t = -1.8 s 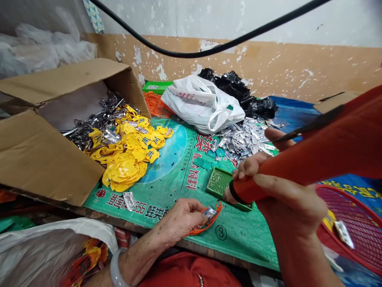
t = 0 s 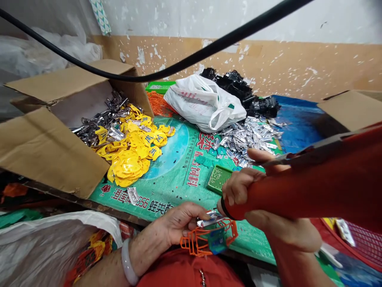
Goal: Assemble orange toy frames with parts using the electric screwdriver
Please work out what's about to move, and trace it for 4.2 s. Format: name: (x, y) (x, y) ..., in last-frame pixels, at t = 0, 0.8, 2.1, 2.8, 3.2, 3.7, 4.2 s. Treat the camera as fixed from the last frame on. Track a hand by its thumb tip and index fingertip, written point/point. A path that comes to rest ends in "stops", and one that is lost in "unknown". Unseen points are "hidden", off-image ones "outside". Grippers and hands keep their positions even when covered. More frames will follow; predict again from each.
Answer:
orange electric screwdriver: (310, 185) (295, 193) (325, 193) (317, 190) (314, 188) (307, 186) (312, 186)
orange toy car frame: (210, 236) hidden (204, 230) (202, 225) stops
right hand: (242, 209)/(247, 155) (261, 208)/(256, 156) (248, 213)/(261, 150) (246, 211)/(256, 150) (243, 211)/(252, 151) (247, 211)/(254, 149) (245, 207)/(252, 149)

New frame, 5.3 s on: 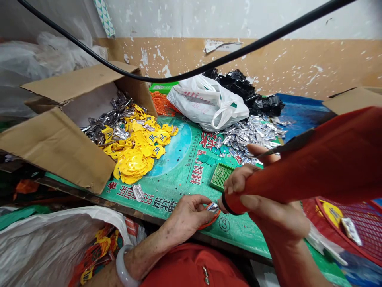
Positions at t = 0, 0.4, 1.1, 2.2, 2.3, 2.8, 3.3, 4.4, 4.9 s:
orange electric screwdriver: (310, 169) (308, 165) (307, 168) (327, 169) (339, 154) (272, 142) (265, 142) (274, 139) (290, 158)
orange toy car frame: (208, 217) (208, 217) (208, 218) (205, 219) (198, 211) (198, 192) (198, 191) (203, 191) (202, 192)
left hand: (220, 213)/(219, 210) (219, 213)/(219, 212) (218, 215)/(213, 219) (213, 210)/(208, 212) (205, 201)/(201, 206) (200, 191)/(198, 189) (201, 192)/(199, 193) (205, 192)/(206, 193) (204, 194)/(205, 193)
right hand: (242, 195)/(250, 145) (240, 193)/(248, 145) (234, 195)/(246, 147) (254, 187)/(270, 141) (265, 169)/(287, 132) (232, 155)/(236, 155) (228, 154)/(233, 154) (232, 151)/(238, 147) (238, 175)/(251, 143)

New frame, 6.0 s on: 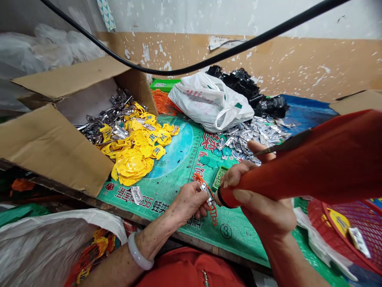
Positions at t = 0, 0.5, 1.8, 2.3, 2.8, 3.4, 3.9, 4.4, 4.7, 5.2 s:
orange electric screwdriver: hidden hidden hidden (364, 129) (301, 104) stops
orange toy car frame: (207, 195) (206, 197) (205, 198) (202, 188) (201, 184) (184, 227) (162, 218) (166, 205) (179, 207) (191, 216)
yellow plastic toy hood: hidden hidden hidden hidden hidden hidden hidden (188, 167) (190, 184) (198, 195)
left hand: (209, 197)/(209, 196) (209, 198)/(209, 197) (209, 200)/(205, 198) (205, 197)/(203, 190) (210, 203)/(209, 193) (180, 222)/(191, 195) (161, 212)/(165, 199) (166, 195)/(170, 188) (187, 200)/(186, 191) (194, 208)/(199, 188)
right hand: (233, 189)/(247, 149) (223, 193)/(230, 186) (262, 180)/(278, 151) (273, 168)/(321, 144) (222, 183)/(221, 173) (182, 189)/(182, 186) (144, 160)/(145, 153) (199, 174)/(193, 177) (201, 198)/(193, 207) (195, 207)/(199, 191)

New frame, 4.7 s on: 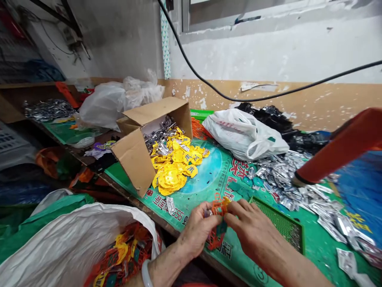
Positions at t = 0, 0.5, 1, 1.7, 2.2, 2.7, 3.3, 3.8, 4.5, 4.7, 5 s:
orange toy car frame: (216, 223) (230, 235) (235, 238) (231, 225) (233, 224) (236, 224) (239, 224) (242, 223) (243, 239) (244, 250) (240, 256)
yellow plastic toy hood: (225, 204) (237, 215) (244, 218) (271, 239) (269, 234) (269, 233) (270, 236) (272, 239) (258, 233) (249, 220) (247, 225)
left hand: (225, 218)/(223, 210) (233, 227)/(236, 209) (244, 241)/(253, 221) (251, 250)/(270, 238) (264, 258)/(274, 244) (259, 257)/(279, 239) (251, 252)/(275, 238) (247, 251)/(277, 241) (255, 251)/(253, 211) (247, 231)/(236, 203) (239, 217)/(239, 209)
right hand: (237, 221)/(228, 228) (235, 226)/(236, 213) (244, 229)/(245, 204) (281, 259)/(268, 220) (275, 253)/(266, 220) (277, 254)/(265, 221) (280, 257)/(271, 223) (275, 259)/(272, 223) (254, 227)/(253, 215) (256, 222)/(245, 207) (252, 225)/(245, 219)

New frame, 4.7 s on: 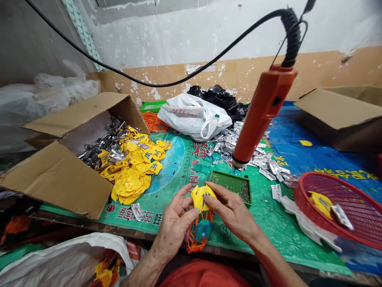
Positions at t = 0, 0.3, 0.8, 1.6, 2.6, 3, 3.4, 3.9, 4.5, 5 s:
orange toy car frame: (201, 226) (199, 232) (198, 235) (204, 242) (204, 245) (204, 246) (202, 247) (203, 247) (202, 249) (197, 250)
yellow plastic toy hood: (203, 197) (203, 201) (204, 206) (208, 207) (212, 212) (212, 215) (211, 216) (212, 218) (209, 215) (205, 215)
left hand: (200, 208)/(192, 185) (192, 198)/(196, 189) (190, 198)/(200, 193) (203, 208)/(205, 197) (209, 211)/(212, 204) (208, 210)/(213, 205) (206, 208)/(213, 211) (213, 223)/(216, 220) (210, 220)/(216, 215) (209, 224)/(215, 218)
right hand: (205, 197)/(200, 186) (204, 200)/(202, 197) (204, 199)/(207, 206) (208, 207)/(206, 193) (207, 223)/(212, 209) (213, 212)/(212, 205) (212, 216)/(213, 212) (211, 219)/(214, 217) (209, 224)/(206, 206) (204, 224)/(201, 210)

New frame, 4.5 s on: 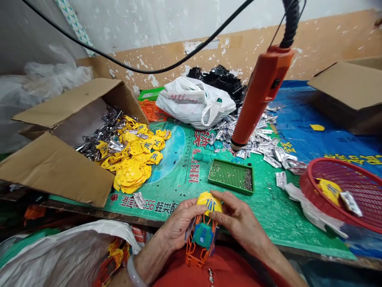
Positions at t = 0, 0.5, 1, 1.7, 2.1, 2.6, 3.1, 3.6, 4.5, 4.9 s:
orange electric screwdriver: (261, 97) (261, 97) (266, 90) (256, 130) (259, 131) (250, 132) (249, 133) (245, 133) (279, 139) (278, 142)
orange toy car frame: (202, 235) (197, 237) (191, 230) (198, 226) (201, 223) stops
yellow plastic toy hood: (209, 203) (205, 204) (195, 199) (202, 196) (205, 195) stops
left hand: (210, 208)/(216, 203) (209, 212)/(215, 206) (199, 202)/(204, 201) (205, 197)/(207, 198) (208, 196)/(211, 198) (208, 194)/(211, 197) (209, 194)/(211, 196) (210, 193)/(212, 195) (211, 195)/(213, 195) (210, 195)/(215, 194)
right hand: (209, 212)/(206, 194) (204, 212)/(201, 198) (250, 107)/(264, 79) (225, 145)/(230, 143) (224, 145)/(228, 144) (219, 144)/(223, 143) (217, 145)/(223, 142) (216, 147)/(221, 146) (223, 159)/(233, 129) (222, 162)/(232, 132)

